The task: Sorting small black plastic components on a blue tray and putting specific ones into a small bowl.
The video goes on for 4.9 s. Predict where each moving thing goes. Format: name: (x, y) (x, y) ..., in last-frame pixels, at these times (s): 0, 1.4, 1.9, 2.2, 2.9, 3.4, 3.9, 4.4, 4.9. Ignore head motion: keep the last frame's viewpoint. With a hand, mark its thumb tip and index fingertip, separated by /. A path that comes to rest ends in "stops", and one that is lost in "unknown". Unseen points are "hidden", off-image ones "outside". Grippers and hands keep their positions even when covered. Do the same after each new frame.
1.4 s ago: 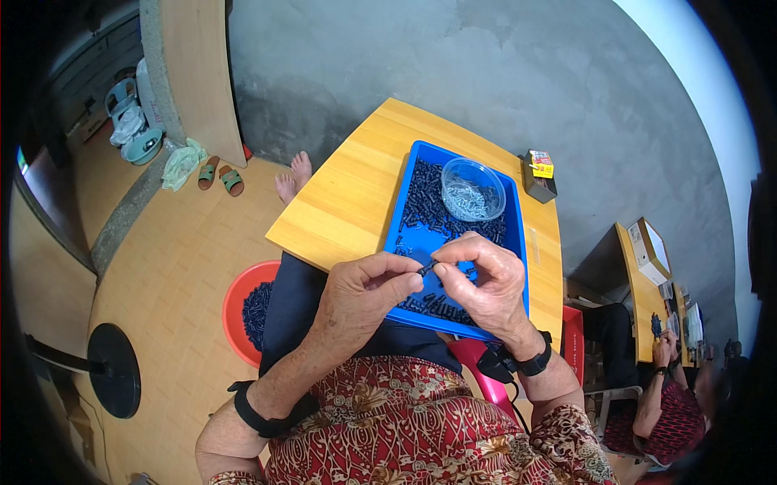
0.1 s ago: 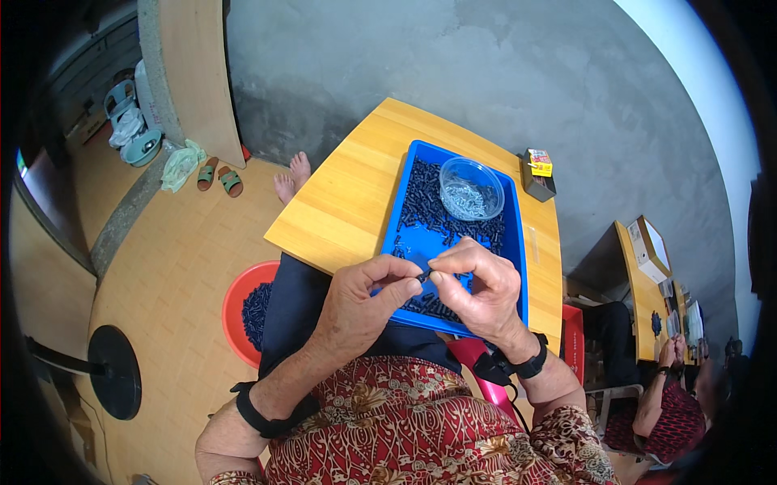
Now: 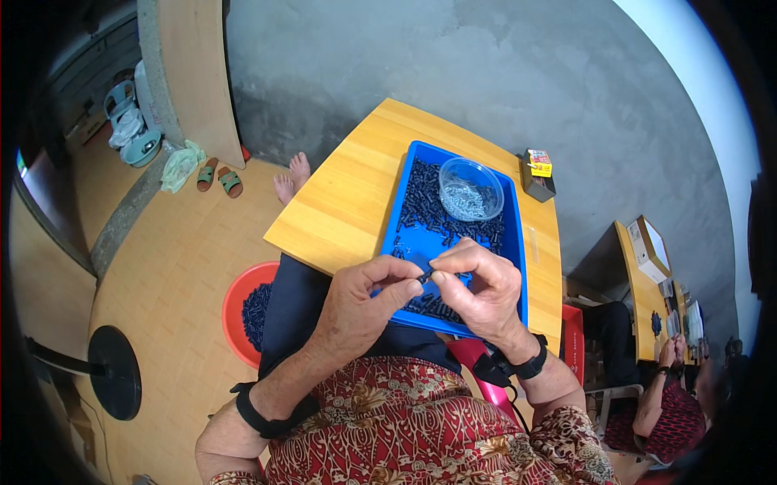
right hand: (437, 276)/(440, 269) (438, 276)/(442, 267) (438, 277)/(441, 268) (435, 280)/(438, 275) (419, 289)/(424, 271) (415, 286)/(428, 263) (413, 287)/(424, 262) (416, 288)/(430, 267) (436, 274)/(428, 263)

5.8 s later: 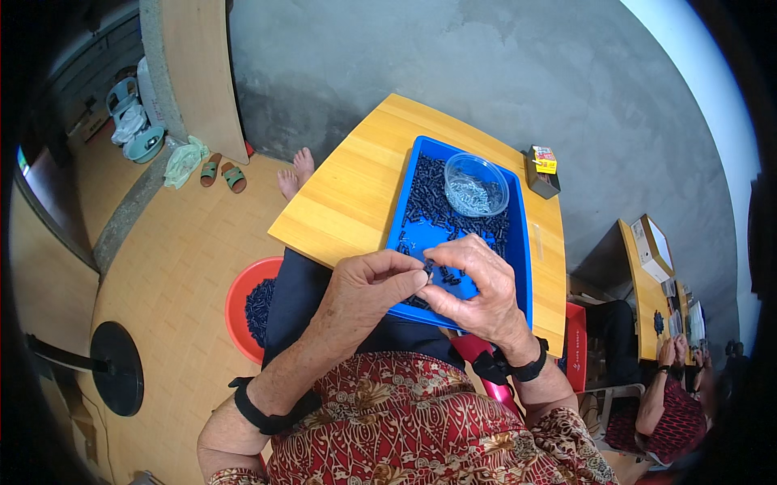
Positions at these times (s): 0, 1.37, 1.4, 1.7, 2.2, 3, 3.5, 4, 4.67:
right hand: (420, 289)/(433, 258) (439, 273)/(437, 256) (439, 272)/(436, 257) (431, 275)/(434, 266) (421, 289)/(432, 261) (439, 277)/(436, 259) (431, 283)/(434, 261) (421, 286)/(433, 262) (418, 287)/(429, 266)

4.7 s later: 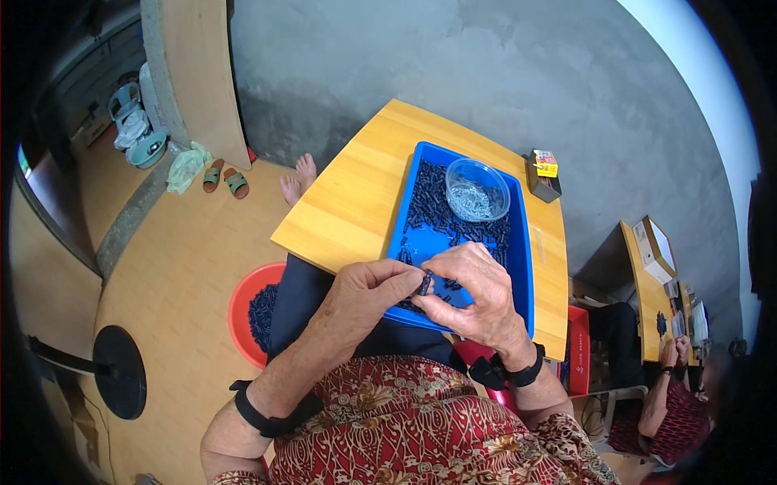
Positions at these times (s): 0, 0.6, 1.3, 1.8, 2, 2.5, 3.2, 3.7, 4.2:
left hand: (421, 281)/(427, 284) (420, 284)/(426, 286) (422, 289)/(429, 289) (420, 282)/(427, 283) (417, 276)/(425, 277) (417, 280)/(424, 282) (413, 287)/(407, 285) (418, 301)/(415, 306) (420, 291)/(425, 288)
right hand: (419, 293)/(431, 272) (418, 295)/(430, 277) (431, 285)/(435, 279) (418, 300)/(426, 269) (419, 297)/(429, 267) (417, 293)/(430, 272) (420, 294)/(432, 284) (427, 314)/(427, 285) (423, 300)/(430, 276)

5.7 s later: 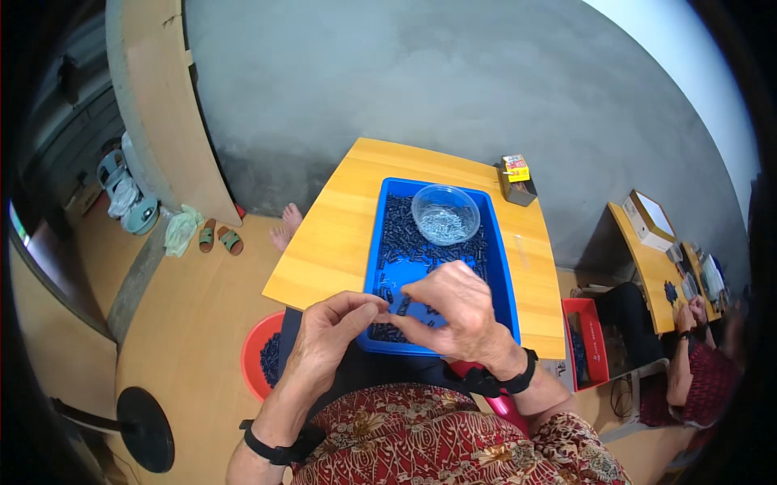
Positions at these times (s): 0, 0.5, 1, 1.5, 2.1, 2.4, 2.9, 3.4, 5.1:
small black plastic component: (404, 304) (396, 312) (417, 293) (402, 293) (369, 292) (362, 296) (362, 306) stops
left hand: (374, 305)/(382, 302) (391, 317)/(397, 310) (390, 318)/(399, 317) (389, 297)/(395, 295) (358, 294)/(373, 292) (349, 296)/(364, 293) (345, 305)/(362, 303) (346, 304)/(359, 301) (329, 303)/(341, 299)
right hand: (399, 319)/(409, 297) (397, 320)/(403, 304) (409, 304)/(422, 282) (405, 301)/(418, 289) (375, 301)/(391, 292) (369, 306)/(372, 287) (370, 313)/(375, 304) (362, 311)/(362, 299) (371, 299)/(371, 295)

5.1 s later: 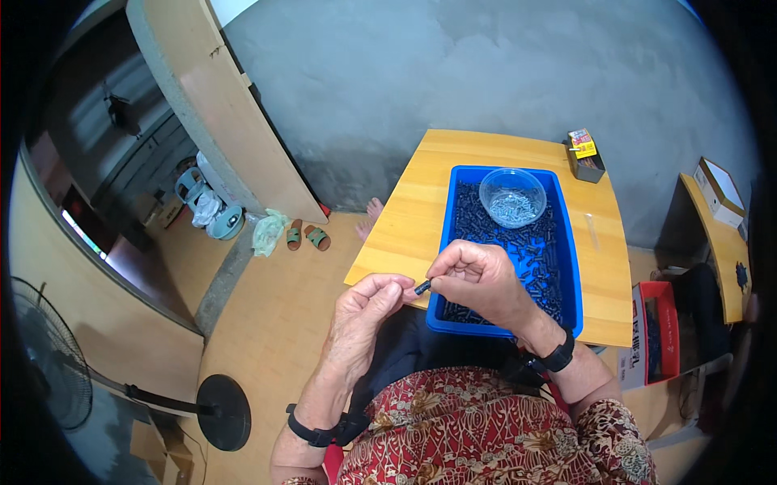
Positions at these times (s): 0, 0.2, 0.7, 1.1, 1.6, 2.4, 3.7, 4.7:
small black plastic component: (422, 287) (413, 296) (301, 309) hidden hidden hidden hidden hidden
left hand: (397, 285)/(410, 282) (399, 298)/(409, 292) (299, 314)/(299, 309) (298, 313)/(301, 306) (23, 251)/(113, 284) (415, 213)/(376, 197) (417, 220)/(377, 202) (422, 213)/(389, 192)
right hand: (436, 281)/(435, 277) (423, 294)/(422, 291) (424, 310)/(419, 302) (425, 315)/(419, 308) (409, 345)/(403, 338) (418, 350)/(410, 345) (419, 349)/(410, 340) (412, 349)/(406, 341)

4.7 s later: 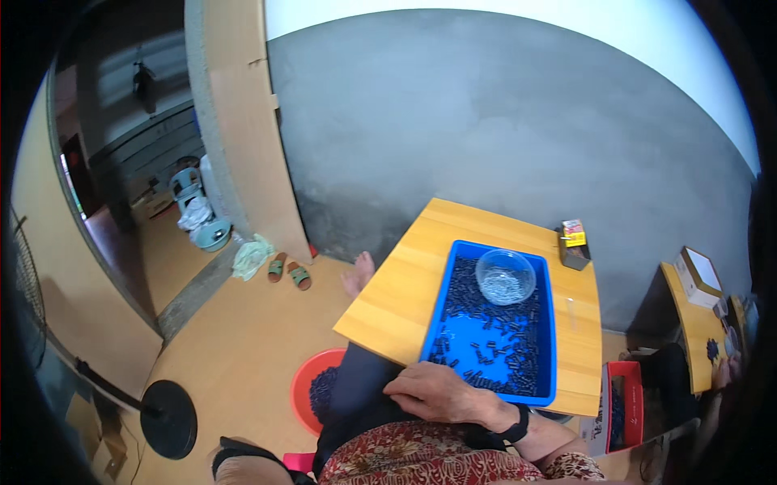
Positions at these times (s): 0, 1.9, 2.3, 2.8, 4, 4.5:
right hand: (396, 398)/(392, 390) (393, 392)/(393, 390) (394, 393)/(397, 392) (437, 375)/(439, 370) (513, 345)/(510, 340) (498, 341)/(495, 332)

